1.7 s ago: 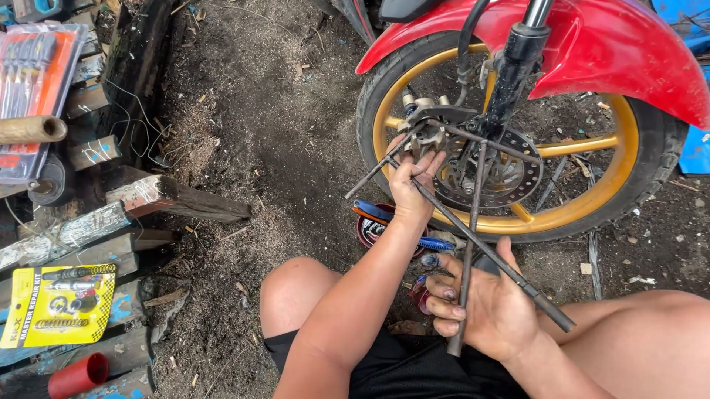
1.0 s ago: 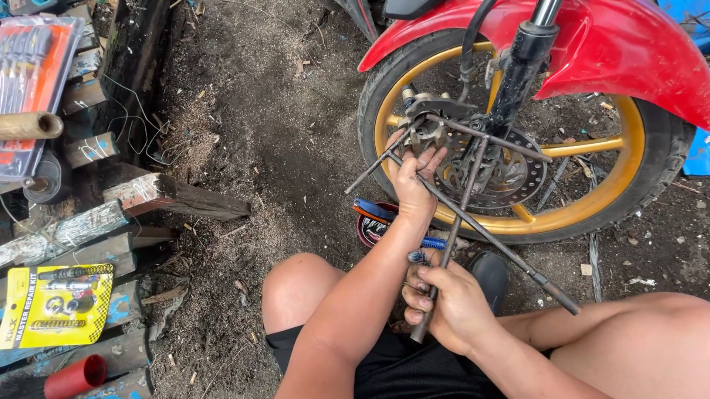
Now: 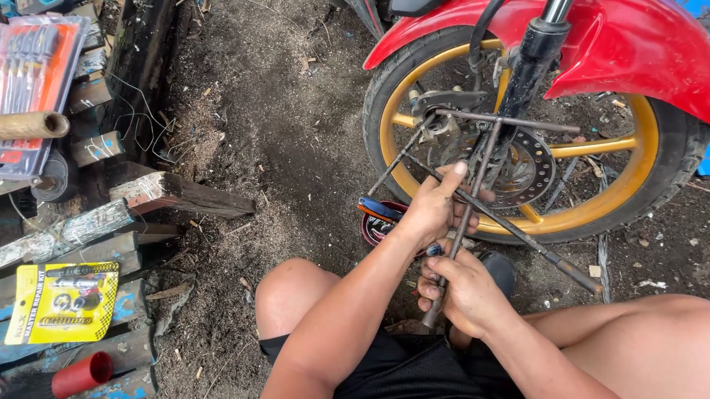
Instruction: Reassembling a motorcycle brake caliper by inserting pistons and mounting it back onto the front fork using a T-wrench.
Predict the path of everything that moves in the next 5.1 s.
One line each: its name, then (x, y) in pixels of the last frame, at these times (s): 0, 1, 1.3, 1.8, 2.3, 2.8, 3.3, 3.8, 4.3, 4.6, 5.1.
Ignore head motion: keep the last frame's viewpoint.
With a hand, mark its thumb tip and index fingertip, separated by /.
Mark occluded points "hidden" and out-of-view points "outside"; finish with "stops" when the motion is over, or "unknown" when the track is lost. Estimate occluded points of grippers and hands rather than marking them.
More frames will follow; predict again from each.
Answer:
steel T-wrench: (469, 205) (458, 217) (458, 217) (455, 217) (455, 218) (454, 220) (456, 222) (451, 225) (453, 228) (460, 235) (453, 238)
dark steel T-wrench: (494, 216) (477, 219) (471, 221) (475, 220) (477, 221) (479, 220) (482, 220) (481, 221) (485, 223) (478, 242) (478, 254)
brake caliper: (439, 113) (439, 113) (439, 113) (439, 113) (439, 113) (439, 113) (439, 113) (439, 113) (439, 113) (424, 126) (425, 136)
left hand: (457, 164)/(462, 174) (450, 174)/(462, 193) (451, 180)/(471, 209) (461, 184)/(457, 219) (464, 185)/(460, 222) (468, 186)/(460, 224) (474, 190)/(460, 227) (475, 199)/(459, 235) (476, 206)/(455, 240) (471, 214)/(456, 260) (468, 228)/(456, 264)
right hand: (432, 262)/(433, 254) (518, 266)/(487, 237) (521, 267)/(505, 237) (529, 269)/(510, 231) (535, 270)/(515, 234) (541, 269)/(518, 232) (552, 272)/(526, 234) (556, 272)/(532, 238) (561, 275)/(534, 239) (534, 300)/(517, 261) (463, 153)/(454, 92)

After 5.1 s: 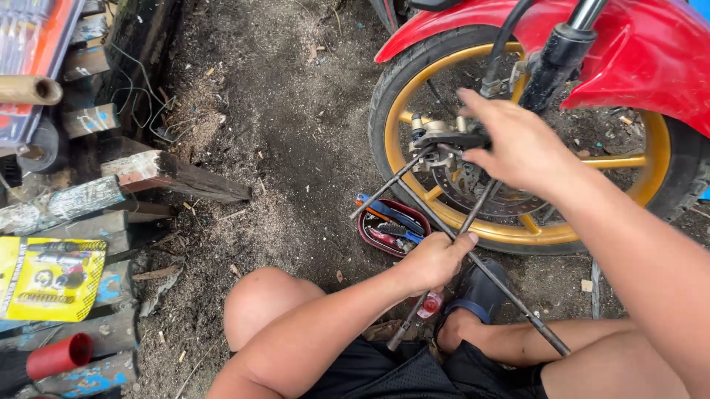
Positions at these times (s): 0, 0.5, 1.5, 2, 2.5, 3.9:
steel T-wrench: (455, 244) (445, 266) (443, 280) (425, 282) (432, 263) (429, 309)
dark steel T-wrench: (479, 263) (437, 288) (398, 314) (369, 318) (382, 324) (446, 336)
brake caliper: (442, 142) (413, 143) (421, 148) (413, 140) (410, 133) (419, 144)
left hand: (471, 236)/(455, 271) (442, 254)/(463, 239) (401, 286)/(439, 234) (386, 328)/(413, 271) (401, 314)/(395, 304) (396, 350)/(398, 346)
right hand: (474, 158)/(470, 94) (439, 145)/(420, 114) (458, 147)/(453, 123) (450, 142)/(455, 116) (447, 138)/(456, 106) (443, 149)/(441, 117)

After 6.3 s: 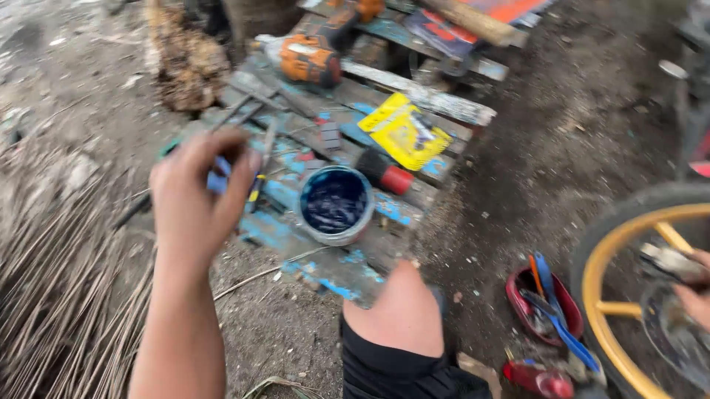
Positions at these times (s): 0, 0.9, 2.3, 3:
brake caliper: (669, 264) (630, 264) (648, 260) (678, 251)
left hand: (252, 162)/(246, 145) (511, 360)/(514, 346) (504, 367)/(498, 355) (530, 356)/(528, 345)
right hand: (671, 285)/(687, 245) (593, 280)/(592, 267) (587, 279)/(592, 255) outside

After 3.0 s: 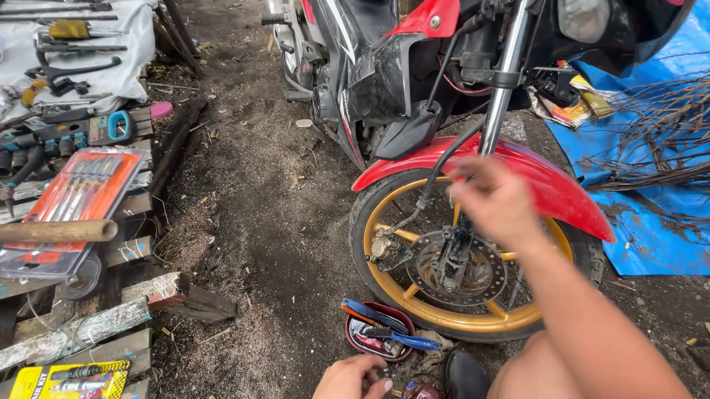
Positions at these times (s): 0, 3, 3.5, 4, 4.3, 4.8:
left hand: (383, 385)/(381, 371) (370, 347)/(365, 332) (366, 325)/(366, 307) outside outside outside

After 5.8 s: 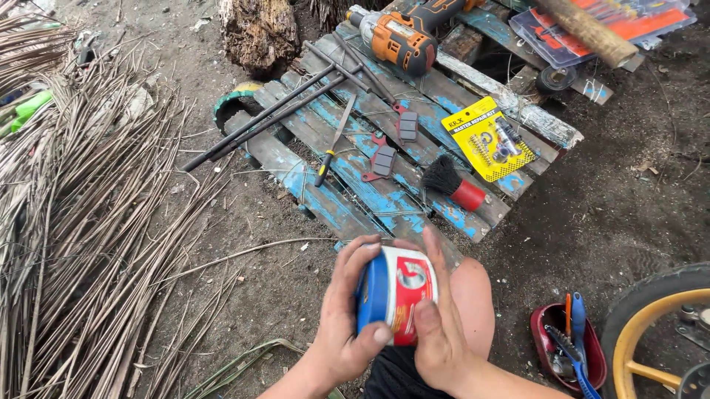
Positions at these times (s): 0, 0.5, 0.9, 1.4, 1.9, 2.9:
round blue lid: (373, 295) (292, 169) (289, 117) (282, 140) stops
red and white grease tub: (406, 296) (321, 176) (291, 138) (284, 167) stops
red-backed brake pad: (382, 161) (382, 161) (382, 161) (375, 176) (375, 171) (519, 179)
red-backed brake pad: (407, 124) (407, 124) (407, 124) (407, 124) (407, 124) (495, 161)
left hand: (391, 327)/(380, 248) (327, 196)/(296, 117) (329, 122)/(290, 76) (357, 191)/(383, 144) (366, 189)/(388, 141) (462, 184)/(510, 130)
right hand: (423, 301)/(425, 236) (459, 284)/(391, 278) (625, 344)/(581, 324) (615, 355)/(583, 336) (676, 358)/(587, 339) outside/(593, 358)

